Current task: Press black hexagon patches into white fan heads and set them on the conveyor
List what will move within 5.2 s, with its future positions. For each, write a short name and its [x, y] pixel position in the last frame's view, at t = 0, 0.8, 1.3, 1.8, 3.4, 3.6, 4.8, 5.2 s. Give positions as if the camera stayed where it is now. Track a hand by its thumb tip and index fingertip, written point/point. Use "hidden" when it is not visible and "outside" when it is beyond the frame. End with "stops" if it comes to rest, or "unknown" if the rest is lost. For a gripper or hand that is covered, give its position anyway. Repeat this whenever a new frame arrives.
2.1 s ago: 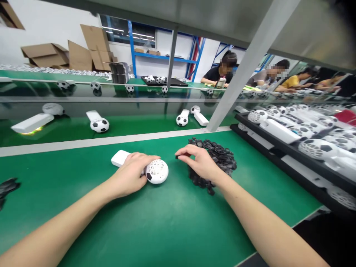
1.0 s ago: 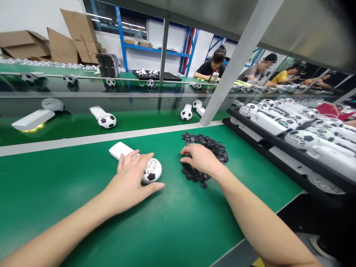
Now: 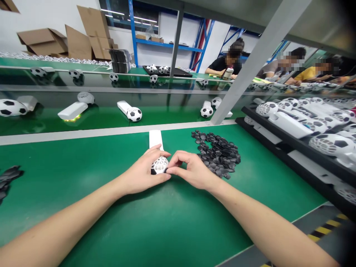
white soccer-ball handheld fan: [159, 159] [153, 154] [162, 154] [160, 155] [108, 104] [99, 103] [127, 112] [127, 112]
white soccer-ball handheld fan: [77, 108] [77, 108] [77, 108] [77, 108] [77, 108] [77, 108] [150, 157] [158, 160]
black hexagon patch: hidden hidden hidden hidden hidden hidden [187, 149] [177, 154]
left hand: [170, 175]/[171, 158] [156, 179]/[165, 154] [156, 172]/[163, 154] [155, 171]/[161, 153] [116, 122]/[108, 112] [120, 116]/[111, 105] [155, 168]/[151, 144] [169, 165]/[162, 143]
right hand: [168, 170]/[171, 171] [196, 156]/[194, 160] [190, 153]/[186, 156] [184, 153]/[179, 153] [178, 156]/[176, 152] [198, 149]/[196, 146] [191, 148]/[185, 149] [181, 154]/[176, 154]

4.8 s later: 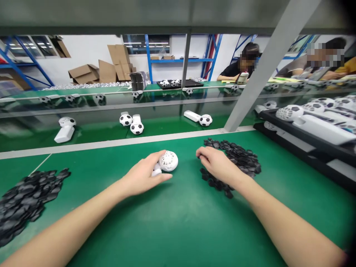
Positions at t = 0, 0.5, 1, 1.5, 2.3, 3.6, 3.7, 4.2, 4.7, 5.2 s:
white soccer-ball handheld fan: [164, 163] [171, 166] stops
black hexagon patch: [199, 156] [189, 161] [177, 174] [175, 173] [175, 172] [167, 173] [167, 174] hidden hidden hidden
black hexagon patch: hidden hidden hidden hidden hidden [186, 172] [183, 176] [178, 174] [178, 174] hidden
left hand: [168, 174]/[165, 152] [181, 171]/[174, 151] [183, 177]/[175, 152] [179, 173]/[175, 154] [179, 175]/[175, 154] [169, 177]/[180, 157] [177, 183]/[179, 157] [186, 179]/[179, 161] [185, 175]/[180, 161] [186, 179]/[179, 161]
right hand: [203, 156]/[196, 156] [192, 161]/[187, 161] [180, 174]/[179, 176] [177, 175]/[179, 158] [178, 174]/[177, 157] [188, 172]/[184, 174] [184, 175]/[181, 177] [180, 174]/[175, 158] [178, 174]/[177, 160] [210, 147]/[211, 146]

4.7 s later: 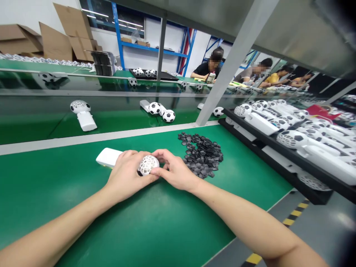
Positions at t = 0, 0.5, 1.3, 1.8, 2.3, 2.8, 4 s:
white soccer-ball handheld fan: [144, 165] [146, 167] [145, 168] [146, 168] [148, 168] [152, 167] [142, 164]
black hexagon patch: hidden hidden [168, 153] [160, 168] [156, 176] [156, 177] hidden
left hand: [159, 172]/[153, 158] [160, 176]/[153, 158] [158, 183]/[158, 161] [157, 183]/[160, 164] [159, 181]/[163, 165] [158, 185]/[160, 164] [150, 177]/[151, 159]
right hand: [151, 172]/[150, 157] [184, 141]/[185, 139] [170, 153]/[164, 152] [166, 168]/[159, 171] [157, 177]/[159, 167] [179, 143]/[179, 141] [147, 173]/[149, 172]

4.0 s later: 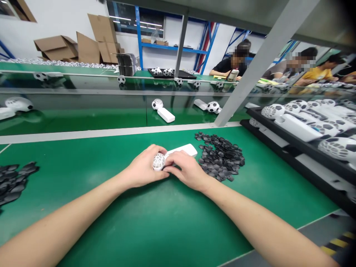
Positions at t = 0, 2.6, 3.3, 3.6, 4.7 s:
white soccer-ball handheld fan: [164, 159] [141, 108] stops
white soccer-ball handheld fan: [8, 110] [8, 110] [55, 105] [84, 102] [162, 164]
black hexagon patch: hidden hidden hidden [188, 151] [166, 171]
left hand: [167, 173]/[168, 155] [130, 137]/[127, 137] [74, 109]/[64, 105] [95, 117]/[87, 119] [173, 174]/[167, 160]
right hand: [165, 168]/[166, 167] [193, 159]/[195, 160] unknown

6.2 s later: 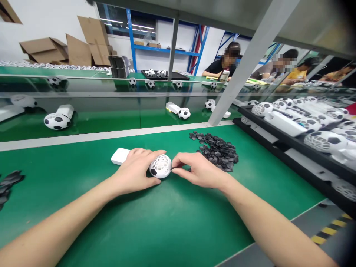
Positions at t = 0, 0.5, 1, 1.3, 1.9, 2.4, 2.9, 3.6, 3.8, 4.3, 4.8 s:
white soccer-ball handheld fan: [155, 165] [155, 165] [155, 164] [155, 166] [157, 164] [157, 165] [158, 163] [158, 162] stops
black hexagon patch: [173, 168] [173, 166] [165, 172] [165, 174] [154, 177] [151, 177] [153, 176] hidden hidden hidden hidden
black hexagon patch: hidden hidden hidden hidden [180, 156] [175, 167] [170, 172] [162, 176] [163, 178] [150, 173] [148, 172]
left hand: [159, 179]/[166, 154] [168, 185]/[165, 153] [169, 175]/[165, 159] [168, 177]/[165, 158] [158, 182]/[172, 163] [160, 186]/[171, 165] [169, 183]/[170, 162] [163, 181]/[169, 164] [168, 191]/[168, 164] [152, 182]/[165, 160] [149, 178]/[166, 161]
right hand: [175, 170]/[172, 171] [174, 168]/[173, 169] [166, 173]/[172, 170] [169, 165]/[175, 162] [180, 159]/[180, 159] [176, 167]/[175, 168] [171, 173]/[172, 173] [194, 150]/[197, 149] [196, 153]/[196, 153] [188, 151]/[183, 152] [172, 165]/[168, 166]

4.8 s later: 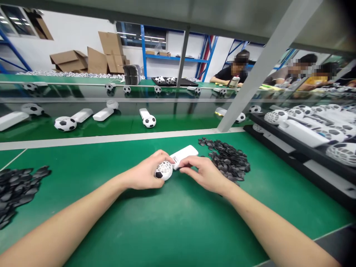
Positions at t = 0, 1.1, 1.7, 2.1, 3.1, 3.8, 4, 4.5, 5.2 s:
white soccer-ball handheld fan: [170, 165] [175, 168] [147, 116] [175, 120] stops
white soccer-ball handheld fan: [106, 112] [106, 112] [106, 112] [132, 105] [177, 166] [169, 164] [167, 164] [168, 165] [164, 168]
black hexagon patch: hidden hidden hidden hidden [186, 159] [175, 172] [180, 165] [173, 171] [171, 172]
left hand: [160, 180]/[176, 165] [171, 177]/[176, 170] [147, 117]/[145, 116] [134, 113]/[130, 111] [178, 174]/[175, 154] [177, 175]/[173, 155] [171, 174]/[171, 155] [173, 177]/[171, 156] [176, 174]/[169, 162]
right hand: [181, 169]/[178, 170] [172, 177]/[179, 175] [212, 152]/[212, 149] unknown

